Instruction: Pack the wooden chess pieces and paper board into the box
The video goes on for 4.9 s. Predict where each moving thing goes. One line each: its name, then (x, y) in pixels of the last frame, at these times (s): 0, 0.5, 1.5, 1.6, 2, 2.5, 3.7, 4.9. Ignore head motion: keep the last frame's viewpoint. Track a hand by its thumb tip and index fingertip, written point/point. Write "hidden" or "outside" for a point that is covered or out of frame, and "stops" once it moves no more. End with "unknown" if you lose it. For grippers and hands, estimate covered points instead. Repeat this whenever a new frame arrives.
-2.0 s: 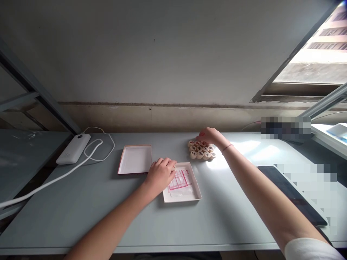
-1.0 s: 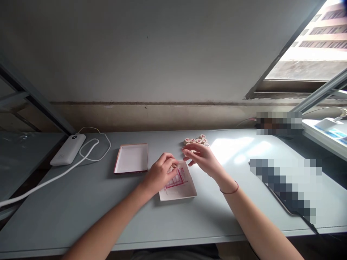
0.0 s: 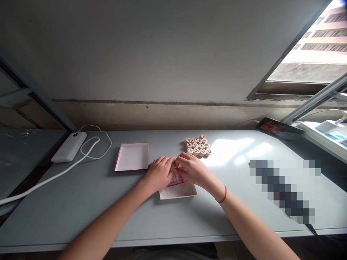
round wooden chess piece: (203, 136) (202, 135) (193, 152) (193, 152) (187, 162) (183, 164) (182, 161) (182, 161)
round wooden chess piece: (188, 140) (188, 140) (188, 140) (188, 140) (188, 140) (188, 140) (186, 139) (164, 170)
left hand: (171, 169)/(177, 159) (174, 169)/(177, 162) (184, 167)/(186, 165) (184, 168)/(185, 169) (183, 167)/(183, 167) (164, 172)/(163, 165) (163, 160)/(162, 152) (150, 162)/(157, 163)
right hand: (179, 166)/(176, 169) (201, 134)/(203, 134) (191, 153)/(189, 151) (192, 153)/(191, 151) (188, 166)/(185, 164) (186, 168)/(180, 166) (182, 140)/(181, 137) (169, 175)/(165, 176)

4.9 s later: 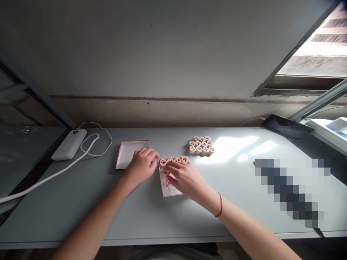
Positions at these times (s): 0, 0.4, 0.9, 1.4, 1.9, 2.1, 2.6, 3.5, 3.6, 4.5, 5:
round wooden chess piece: (196, 138) (196, 138) (192, 144) (186, 151) (177, 162) (185, 158) (174, 169) stops
round wooden chess piece: hidden hidden hidden hidden hidden hidden (204, 139) (201, 138) (201, 137) (190, 155) (197, 155)
round wooden chess piece: hidden hidden hidden hidden hidden hidden hidden hidden hidden (184, 160) (180, 171)
left hand: (150, 160)/(158, 161) (152, 161)/(160, 160) (170, 179)/(172, 161) (173, 200)/(175, 160) (174, 169)/(178, 161) (172, 171)/(172, 170) (171, 174)/(172, 158) (169, 174)/(171, 157) (171, 176)/(172, 157) (186, 163)/(190, 156) (181, 172)/(181, 174)
right hand: (170, 174)/(166, 174) (170, 174)/(165, 171) (194, 136)/(195, 135) unknown

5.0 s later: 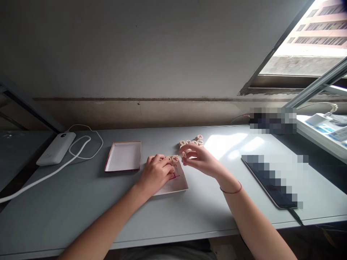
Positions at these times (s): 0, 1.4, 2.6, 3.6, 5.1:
round wooden chess piece: (183, 155) (166, 162) stops
round wooden chess piece: (200, 136) (199, 137) (187, 153) (176, 160) (176, 160)
round wooden chess piece: hidden hidden (184, 143) (182, 142) (173, 154)
left hand: (171, 171)/(171, 174) (171, 170)/(175, 159) (178, 172)/(177, 174) (160, 186)/(158, 189) (157, 173)/(157, 174)
right hand: (181, 159)/(180, 155) (198, 133)/(200, 134) (185, 154)/(184, 152) (181, 142)/(181, 140) (172, 154)/(171, 152)

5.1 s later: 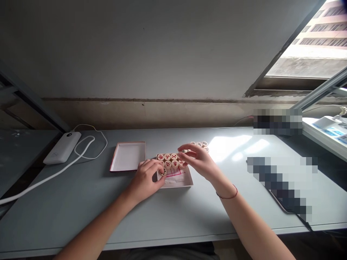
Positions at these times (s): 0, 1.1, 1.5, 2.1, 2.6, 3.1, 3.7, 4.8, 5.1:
white chess box base: (175, 172) (175, 172) (175, 172) (172, 166) stops
round wooden chess piece: (181, 155) (161, 172) (160, 168) stops
round wooden chess piece: hidden (193, 144) (193, 144) (192, 143) (173, 155) (183, 154) (168, 165) stops
round wooden chess piece: hidden hidden hidden hidden (170, 159) (168, 167) hidden hidden hidden
left hand: (162, 174)/(162, 175) (160, 180)/(155, 181) (167, 188)/(165, 186) (167, 178)/(165, 181) (172, 162)/(176, 151) (170, 166)/(169, 168) (163, 164)/(162, 170) (169, 176)/(168, 179) (172, 182)/(171, 177)
right hand: (178, 155)/(177, 152) (165, 176)/(162, 177) (176, 157)/(175, 156) (189, 143)/(189, 140) (172, 157)/(170, 153) (182, 157)/(177, 153) (170, 167)/(170, 169) (196, 146)/(195, 143) (197, 144)/(195, 141)

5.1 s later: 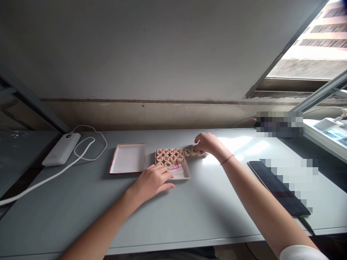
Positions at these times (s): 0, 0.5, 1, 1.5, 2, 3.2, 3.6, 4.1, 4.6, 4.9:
round wooden chess piece: (199, 144) (179, 164) (189, 155) (182, 160) (176, 165) stops
round wooden chess piece: (206, 145) (206, 145) (206, 145) (206, 145) (206, 145) (205, 146) (198, 142) (172, 164) (182, 156) (186, 152)
round wooden chess piece: hidden hidden hidden hidden hidden hidden (198, 146) (168, 166) (161, 174) (167, 172)
left hand: (173, 184)/(172, 179) (177, 174)/(180, 161) (177, 169)/(175, 170) (177, 168)/(176, 170) (168, 166)/(168, 168) (171, 172)/(170, 175) (172, 170)/(173, 167) (167, 170)/(171, 163) (159, 176)/(163, 176) (165, 175)/(172, 175)
right hand: (198, 146)/(195, 143) (176, 170)/(173, 167) (188, 154)/(185, 154) (184, 160)/(181, 159) (177, 169)/(177, 170) (203, 146)/(203, 146) (195, 143)/(196, 140) (171, 168)/(169, 162) (180, 158)/(180, 156) (185, 154)/(185, 152)

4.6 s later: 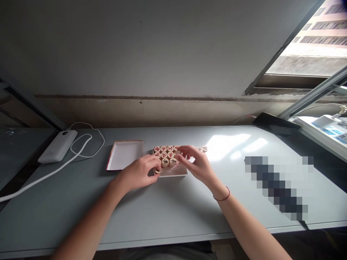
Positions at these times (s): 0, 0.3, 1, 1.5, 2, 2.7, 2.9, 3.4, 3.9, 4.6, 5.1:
round wooden chess piece: (178, 153) (183, 149) (184, 149) (180, 165) (180, 160) (179, 160) (179, 160) (179, 160) (179, 160) (179, 160) hidden
round wooden chess piece: (158, 170) (163, 168) (178, 165) hidden hidden hidden hidden hidden hidden hidden hidden
round wooden chess piece: (185, 149) (185, 149) (185, 149) (185, 149) (185, 149) (186, 149) (186, 148) (172, 163) (186, 159) (179, 160) (168, 165)
round wooden chess piece: hidden hidden hidden hidden hidden (186, 153) (185, 152) (168, 166) (160, 169) (159, 172) (159, 173)
left hand: (156, 173)/(159, 173) (162, 172)/(168, 172) (173, 172)/(182, 174) (162, 164)/(168, 167) (161, 165)/(167, 167) (157, 162)/(158, 162) (161, 163)/(165, 157) (165, 169)/(173, 160) (155, 169)/(162, 171) (156, 173)/(162, 177) (154, 173)/(159, 176)
right hand: (177, 155)/(176, 152) (181, 151)/(182, 148) (182, 153)/(183, 150) (180, 168)/(180, 165) (181, 164)/(182, 163) (188, 151)/(184, 146) (184, 153)/(182, 147) (170, 169)/(168, 162) (187, 163)/(183, 158) (181, 165)/(175, 161) (171, 169)/(166, 167)

